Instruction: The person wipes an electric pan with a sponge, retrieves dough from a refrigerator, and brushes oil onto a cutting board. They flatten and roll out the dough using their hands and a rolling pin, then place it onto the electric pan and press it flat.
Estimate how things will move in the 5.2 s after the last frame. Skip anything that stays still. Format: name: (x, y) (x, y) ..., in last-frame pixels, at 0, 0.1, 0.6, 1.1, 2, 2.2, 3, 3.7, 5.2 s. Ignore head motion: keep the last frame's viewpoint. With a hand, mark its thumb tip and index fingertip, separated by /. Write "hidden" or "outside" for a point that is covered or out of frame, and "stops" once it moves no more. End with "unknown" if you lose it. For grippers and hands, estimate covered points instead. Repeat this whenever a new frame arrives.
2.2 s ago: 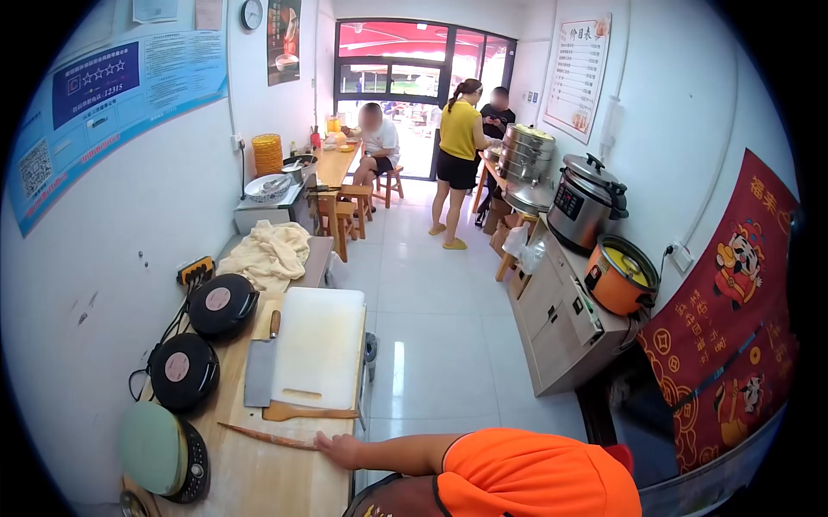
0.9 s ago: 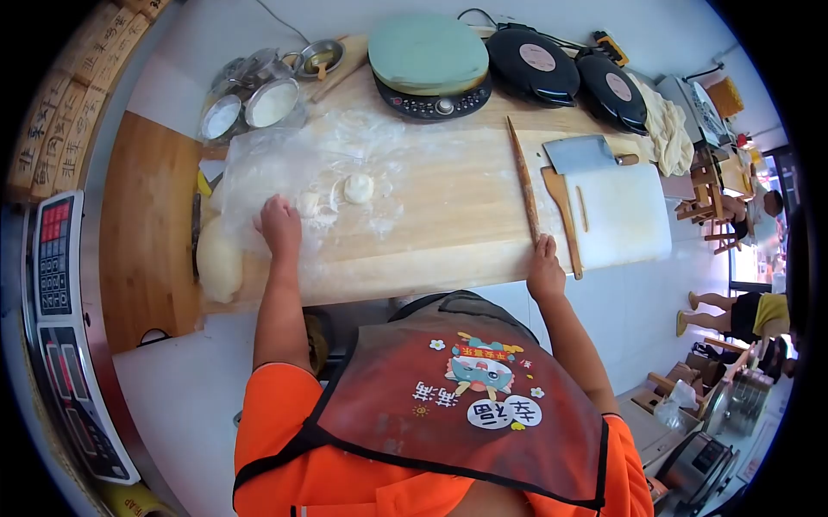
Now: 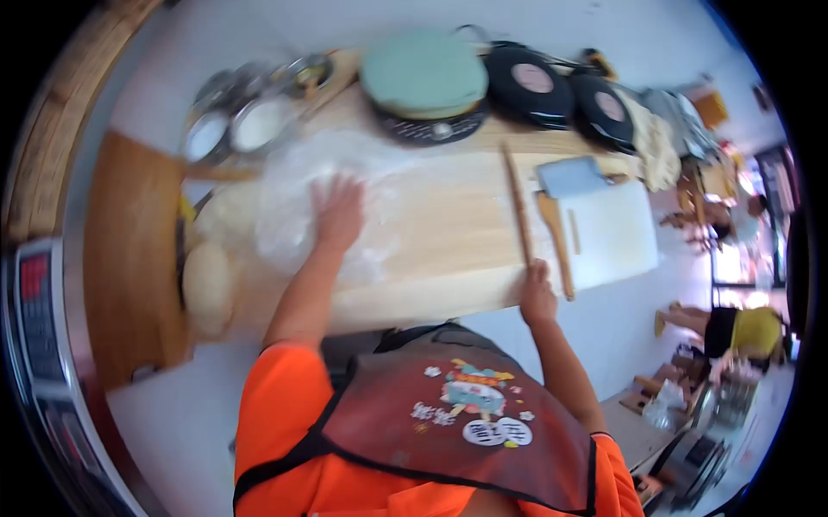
left hand: (355, 206)/(354, 184) (341, 205)/(339, 184) (353, 214)/(348, 188) (494, 254)/(507, 231) (617, 286)/(630, 263) (624, 276)/(637, 256) (631, 279)/(645, 261) unknown
right hand: (531, 288)/(539, 262) (530, 289)/(539, 262) (530, 282)/(540, 258) (557, 346)/(552, 355) (560, 422)/(556, 423) (569, 422)/(563, 425) (602, 419)/(595, 424) (614, 397)/(610, 400) (618, 339)/(614, 345)

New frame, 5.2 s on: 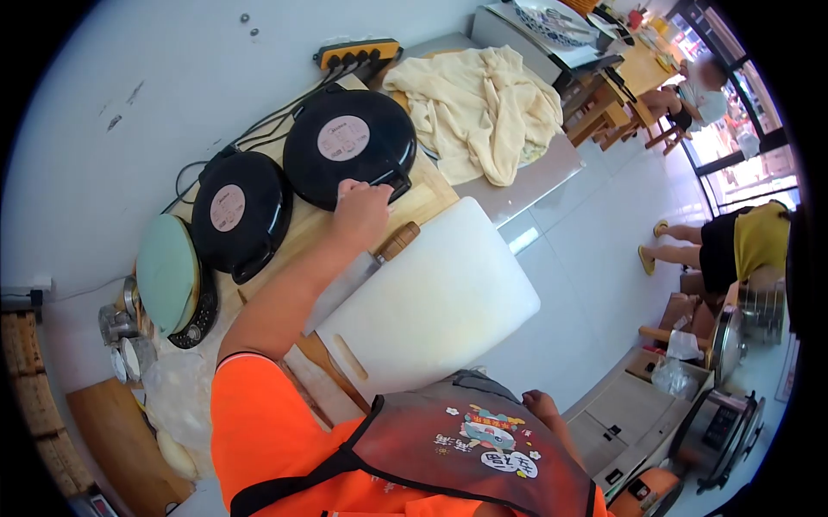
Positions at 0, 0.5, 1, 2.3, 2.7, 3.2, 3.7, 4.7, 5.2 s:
black electric pan with hinged lid: (349, 145) (349, 127) (345, 147) stops
left hand: (393, 209)/(384, 198) (332, 95)/(330, 85) (419, 256)/(417, 227) (451, 317)/(445, 286) (444, 325)/(434, 295) (341, 400)/(318, 389) (344, 434)/(314, 424) (337, 395)/(332, 391) (334, 396)/(326, 394)
right hand: (525, 394)/(525, 397) (539, 373)/(536, 374) (485, 137)/(474, 136) (327, 71)/(328, 71) (417, 231)/(407, 228) (387, 414)/(356, 407) (407, 380)/(391, 369) (511, 376)/(504, 371) (467, 351)/(454, 352)

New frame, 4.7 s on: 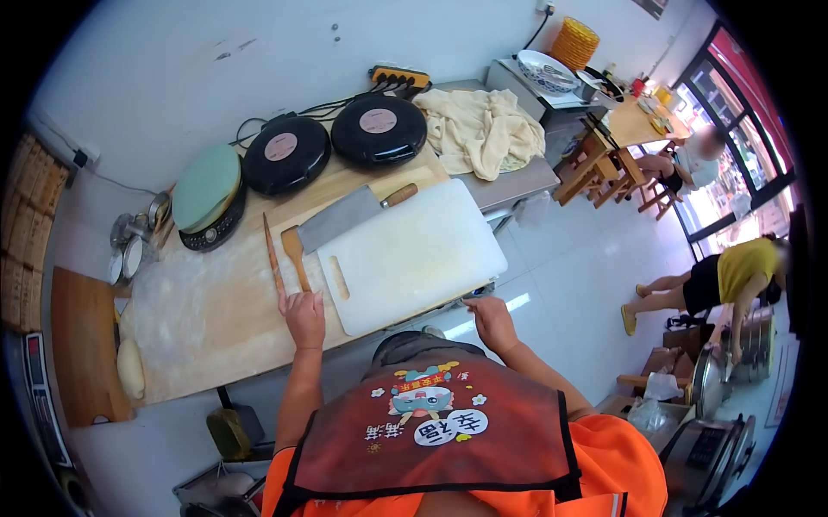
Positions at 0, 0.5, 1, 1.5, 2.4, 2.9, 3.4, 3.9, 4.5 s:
yellow cleaning cloth: hidden hidden hidden (175, 508) outside (136, 437) (342, 272) (438, 204) (445, 216)
left hand: (319, 300)/(315, 296) (314, 310)/(307, 306) (212, 429)/(204, 424) (170, 516)/outside outside (138, 477)/(134, 455) (268, 281)/(284, 266) (425, 183)/(430, 191) (387, 120)/(388, 112)
right hand: (476, 311)/(470, 304) (438, 268)/(428, 264) (383, 303)/(376, 306) (244, 381)/(223, 374) (238, 388)/(216, 373) (159, 408)/(149, 374) (341, 242)/(318, 244) (435, 198)/(433, 188) (460, 226)/(457, 205)

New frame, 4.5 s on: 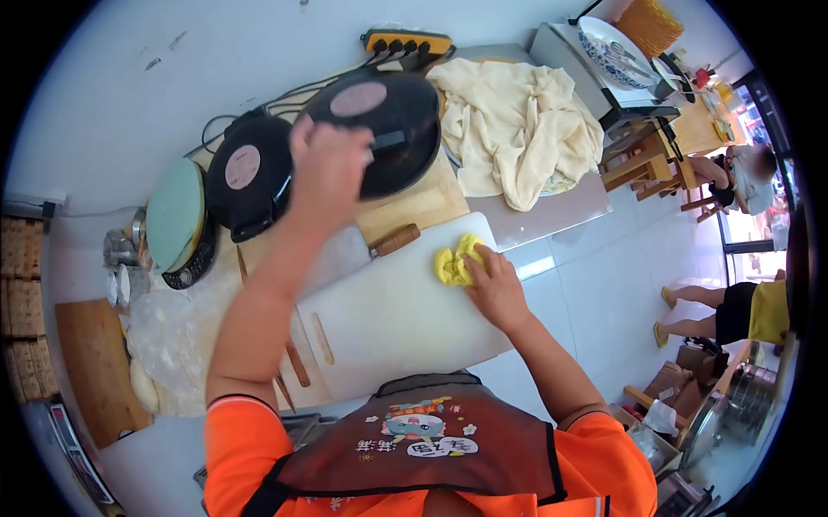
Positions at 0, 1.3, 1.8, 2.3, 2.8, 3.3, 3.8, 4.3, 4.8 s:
black electric pan with hinged lid: (373, 123) (358, 103) (361, 103) (361, 106) (363, 105) (368, 107) (379, 135) (349, 146) (349, 146)
yellow cleaning cloth: (458, 261) (374, 161) (331, 135) (339, 178) (320, 151) (385, 189) (536, 340) (468, 458) (342, 488)
left hand: (364, 156)/(365, 140) (301, 23)/(305, 16) (304, 18)/(306, 14) (301, 15)/(301, 11) (305, 21)/(302, 15) (318, 64)/(325, 49) (402, 241)/(412, 211) (454, 467)/(468, 435) (349, 490)/(347, 469)
right hand: (473, 286)/(473, 259) (373, 146)/(370, 143) (342, 133)/(336, 119) (339, 179)/(342, 171) (337, 154)/(335, 151) (389, 185)/(386, 174) (532, 372)/(520, 344) (461, 485)/(477, 480) (386, 508)/(379, 490)

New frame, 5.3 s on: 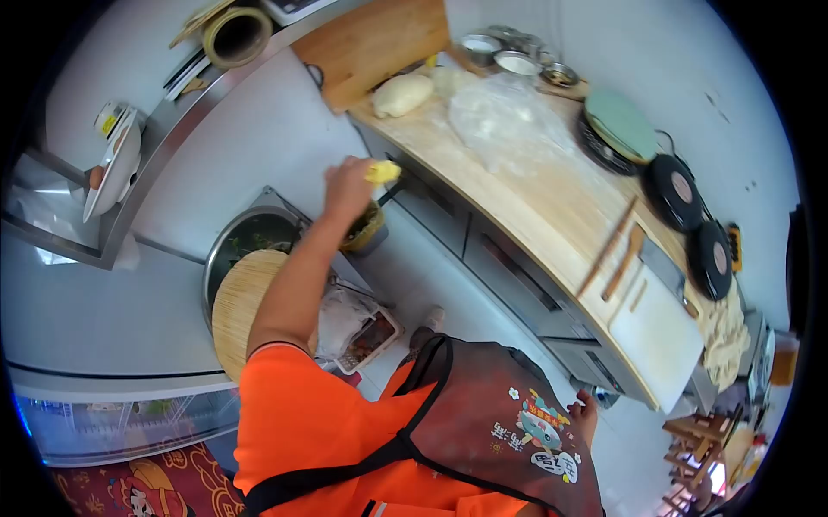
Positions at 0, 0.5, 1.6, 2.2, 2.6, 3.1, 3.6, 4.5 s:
clear plastic sheet: (505, 123) (505, 123) (505, 123) (505, 108) (510, 101) stops
yellow cleaning cloth: (380, 172) (249, 202) hidden (243, 204) (243, 204) (243, 204) hidden hidden
wooden cutting board: (375, 45) (375, 45) (380, 48) (391, 52) (409, 47) (411, 67) (531, 197) (548, 263)
left hand: (366, 179)/(372, 165) (241, 198)/(238, 193) (296, 43)/(286, 45) (321, 45)/(310, 48) (338, 59)/(332, 59) (326, 100)/(323, 93) (368, 172)/(380, 172) (482, 169)/(478, 171)
right hand: (575, 403)/(579, 390) (517, 357)/(519, 348) (532, 265)/(532, 264) (452, 48)/(454, 63) (415, 1)/(414, 18) (430, 32)/(431, 31) (551, 206)/(562, 190) (533, 301)/(537, 290)

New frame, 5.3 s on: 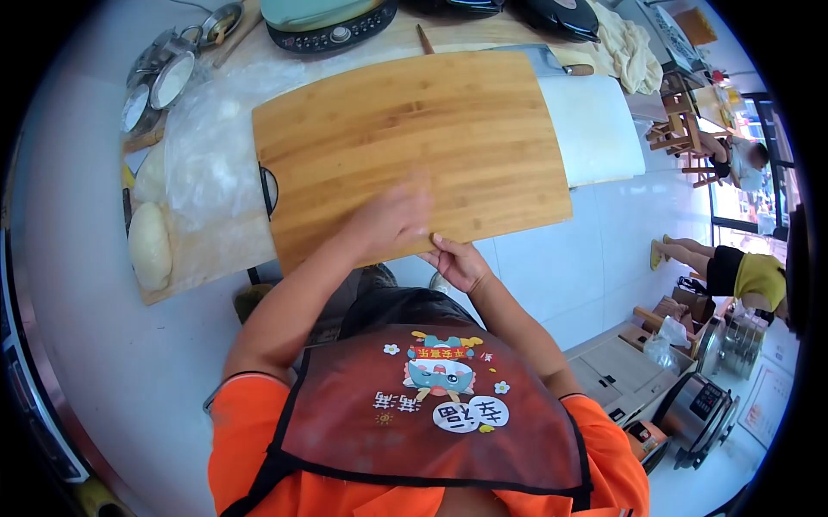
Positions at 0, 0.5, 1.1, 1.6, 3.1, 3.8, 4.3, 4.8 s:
wooden cutting board: (414, 155) (403, 156) (400, 158) (403, 163) (407, 161) (402, 145) (424, 137) (424, 137)
wooden-handled oil brush: (219, 30) (219, 30) (218, 26) (217, 24) (417, 157) (224, 23) (218, 35) hidden
left hand: (415, 239)/(412, 224) (224, 95)/(227, 86) (225, 40)/(212, 34) (219, 34)/(224, 33) (355, 186)/(379, 162) (218, 59)/(223, 52) (224, 39)/(232, 33) outside
right hand: (436, 235)/(428, 219) (434, 234)/(420, 232) (436, 234)/(425, 231) (441, 244)/(431, 244) (434, 232)/(423, 230) (440, 216)/(429, 221) (444, 250)/(434, 255) (473, 310)/(474, 311)

